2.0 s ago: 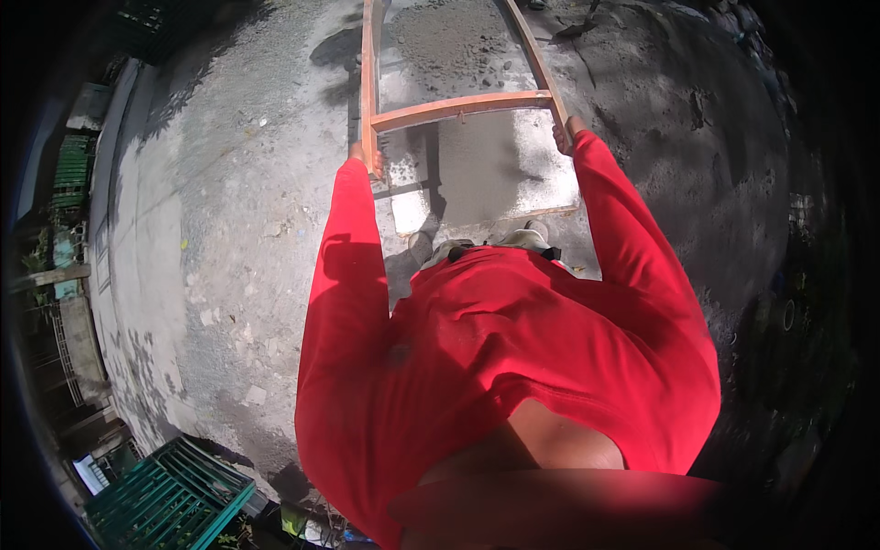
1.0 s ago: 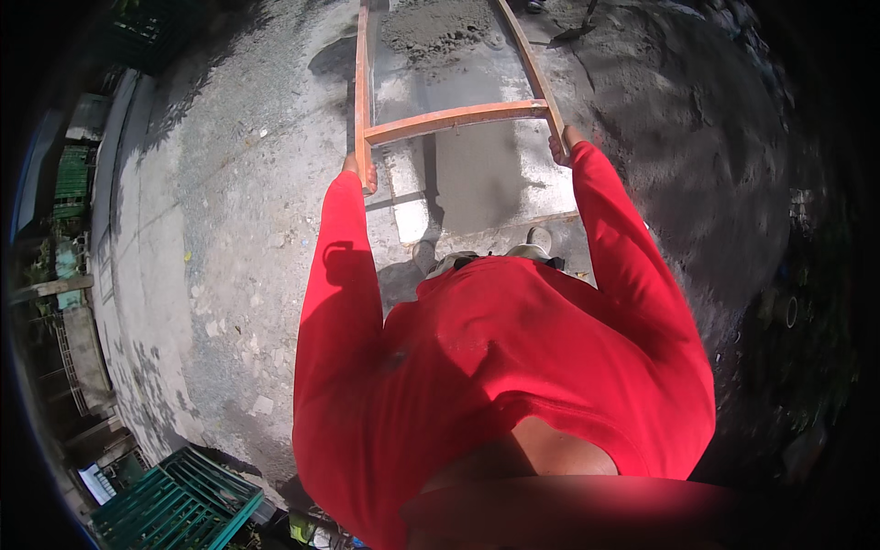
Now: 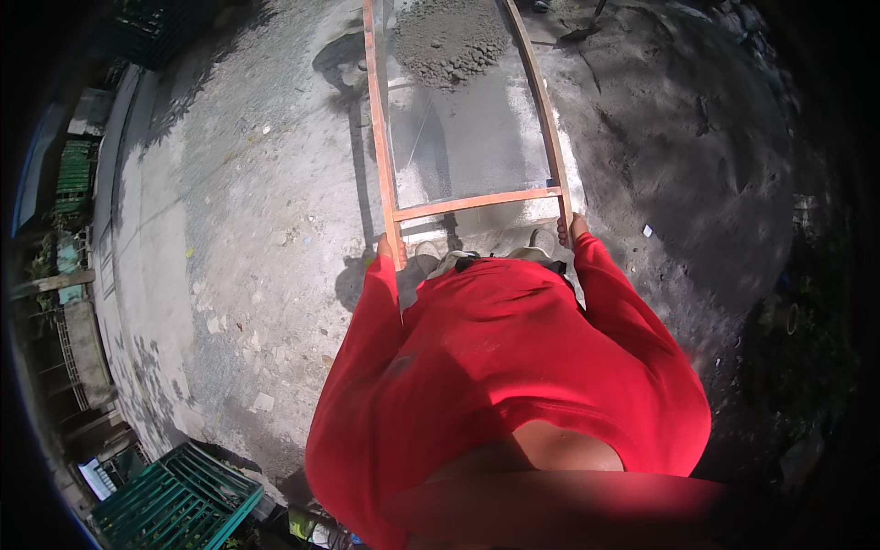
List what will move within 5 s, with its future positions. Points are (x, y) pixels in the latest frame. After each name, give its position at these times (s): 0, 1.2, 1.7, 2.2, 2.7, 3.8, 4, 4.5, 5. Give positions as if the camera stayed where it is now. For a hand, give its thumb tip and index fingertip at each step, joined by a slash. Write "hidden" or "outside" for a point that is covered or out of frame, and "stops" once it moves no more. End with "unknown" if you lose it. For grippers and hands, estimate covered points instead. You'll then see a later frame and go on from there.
wooden-framed mesh sand sieve: (457, 80) (459, 78) (460, 92) (453, 86) (466, 111) (461, 122) (454, 102) (469, 128) (441, 70)
left hand: (387, 233)/(399, 245) (385, 220)/(399, 235) (388, 240)/(403, 254) (363, 163)/(374, 169) (390, 257)/(403, 272) (371, 184)/(381, 195) (360, 157)/(370, 169) (390, 251)/(404, 266) (388, 203)/(403, 215)
right hand: (570, 212)/(562, 222) (573, 199)/(564, 209) (570, 220)/(561, 229) (565, 137)/(555, 144) (573, 241)/(562, 243) (566, 168)/(555, 172) (567, 140)/(556, 144) (575, 235)/(565, 244) (578, 153)/(569, 162)

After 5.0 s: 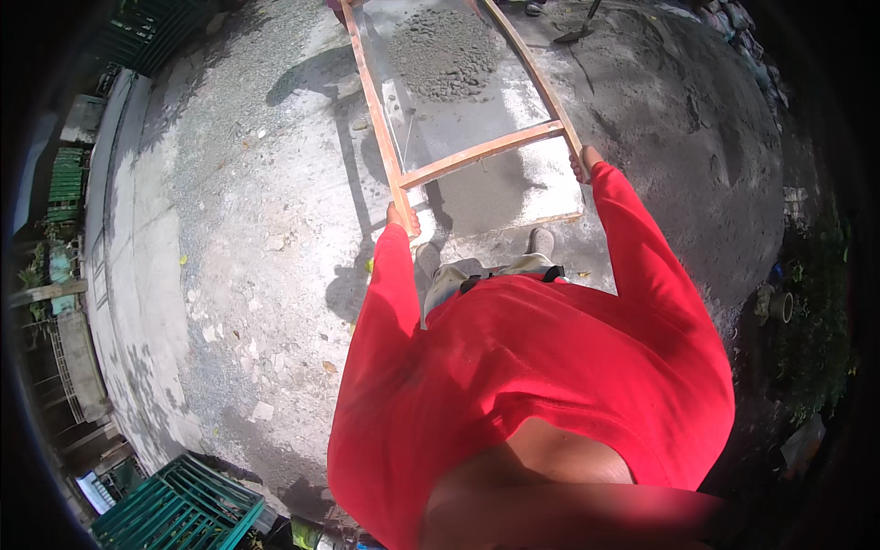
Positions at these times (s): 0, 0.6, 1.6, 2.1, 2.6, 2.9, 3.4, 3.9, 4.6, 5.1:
wooden-framed mesh sand sieve: (448, 69) (319, 129) (270, 264) (244, 280) (222, 299) (260, 214) (247, 204) (239, 332) (223, 341) (281, 254)
left hand: (394, 201)/(410, 212) (293, 271)/(309, 283) (300, 383)/(313, 388) (309, 397)/(323, 401) (282, 422)/(294, 426) (323, 342)/(337, 342) (322, 323)/(337, 326) (324, 427)/(330, 430) (288, 425)/(302, 430) (284, 393)/(307, 402)
right hand: (580, 150)/(572, 158) (462, 215)/(457, 224) (425, 296)/(425, 307) (408, 291)/(410, 303) (372, 319)/(373, 329) (433, 218)/(434, 232) (430, 196)/(428, 214) (387, 349)/(389, 361) (361, 333)/(365, 344) (433, 309)/(430, 321)

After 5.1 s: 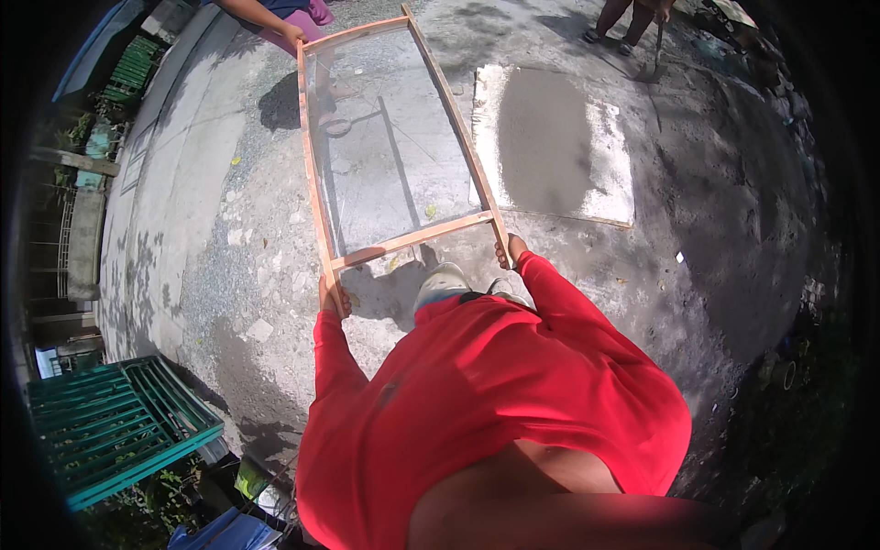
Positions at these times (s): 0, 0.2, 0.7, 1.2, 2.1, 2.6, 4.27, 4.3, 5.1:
wooden-framed mesh sand sieve: (388, 131) (420, 113) (487, 78) (535, 63) (574, 61) (576, 47) (591, 46) (591, 46) (593, 57)
left hand: (321, 275)/(341, 293) (347, 248)/(361, 266) unknown
right hand: (504, 236)/(499, 246) (528, 228)/(519, 242) (576, 194)/(565, 210) (595, 175)/(583, 188) (622, 174)/(603, 186) (621, 155)/(610, 170) (650, 144)/(642, 159) stops

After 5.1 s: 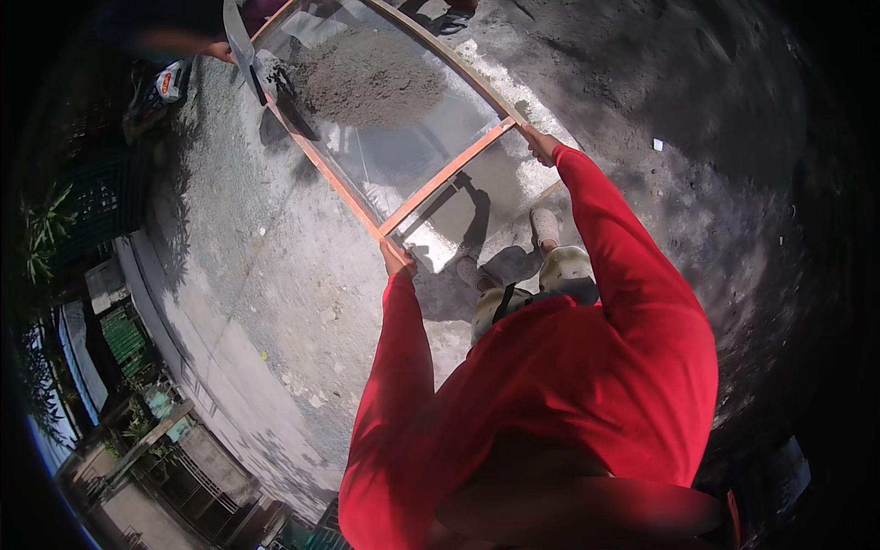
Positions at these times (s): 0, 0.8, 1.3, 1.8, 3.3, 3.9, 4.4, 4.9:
wooden-framed mesh sand sieve: (374, 99) (367, 104) (382, 125) (374, 123) (373, 115) stops
right hand: (526, 123)/(530, 148) (521, 135)/(524, 159) (532, 150)/(541, 174) (522, 153)/(529, 175) (530, 147)/(535, 171) stops

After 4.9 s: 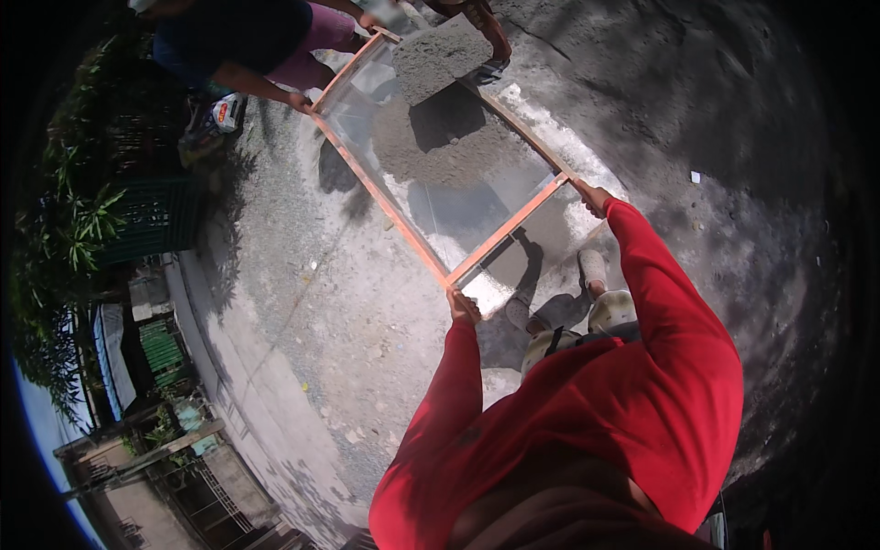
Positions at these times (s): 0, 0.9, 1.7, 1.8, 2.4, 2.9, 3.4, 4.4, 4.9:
wooden-framed mesh sand sieve: (432, 148) (431, 152) (431, 153) (435, 151) (427, 157) (435, 167) (435, 166) (441, 172) (449, 158)
left hand: (448, 288)/(463, 295) (448, 290)/(463, 299) (446, 292)/(465, 300) (449, 294)/(467, 302) (445, 294)/(464, 300) (455, 312)/(473, 323) (436, 312)/(454, 323) (463, 322)/(478, 328) (462, 302)/(480, 315)
right hand: (578, 180)/(582, 204) (578, 184)/(582, 208) (579, 188)/(585, 211) (582, 189)/(587, 213) (574, 192)/(580, 215) (584, 211)/(590, 233) (576, 227)/(579, 249) (588, 226)/(593, 247) (593, 210)/(597, 232)

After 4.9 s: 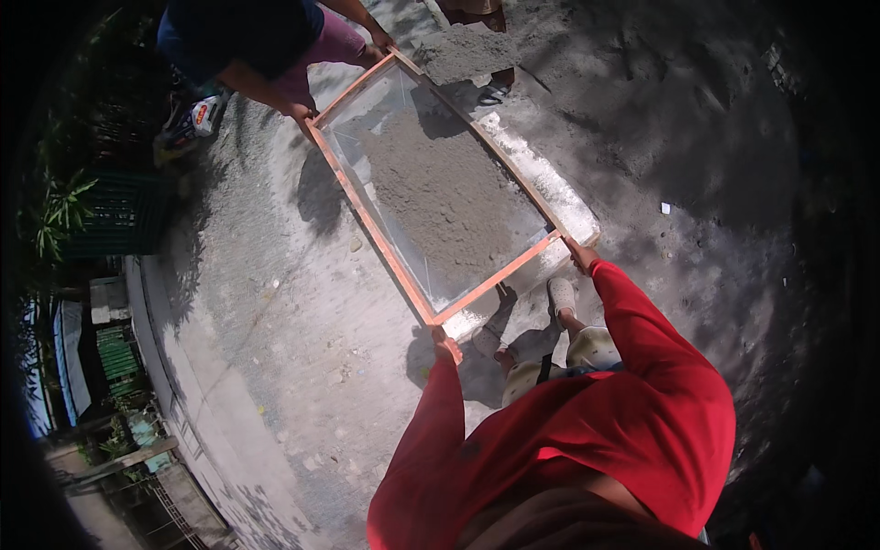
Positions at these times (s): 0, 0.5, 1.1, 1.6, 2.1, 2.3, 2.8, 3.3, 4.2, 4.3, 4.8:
wooden-framed mesh sand sieve: (429, 179) (433, 179) (417, 186) (413, 192) (401, 208) (377, 183) (418, 202) (383, 185) (401, 207) (410, 213) (433, 231)
left hand: (433, 328)/(452, 342) (446, 330)/(465, 342) (432, 335)/(450, 347) (423, 339)/(440, 353) (415, 355)/(432, 369) (374, 318)/(394, 333) (432, 370)/(455, 380) (362, 309)/(386, 326) (363, 307)/(385, 326) (375, 320)/(397, 338) (414, 361)/(436, 375)
right hand: (569, 238)/(572, 260) (580, 234)/(586, 254) (566, 239)/(570, 261) (570, 246)/(574, 269) (563, 265)/(565, 287) (531, 216)/(537, 241) (591, 280)/(591, 302) (533, 195)/(540, 221) (534, 192)/(542, 219) (543, 211)/(550, 237) (577, 269)/(579, 291)

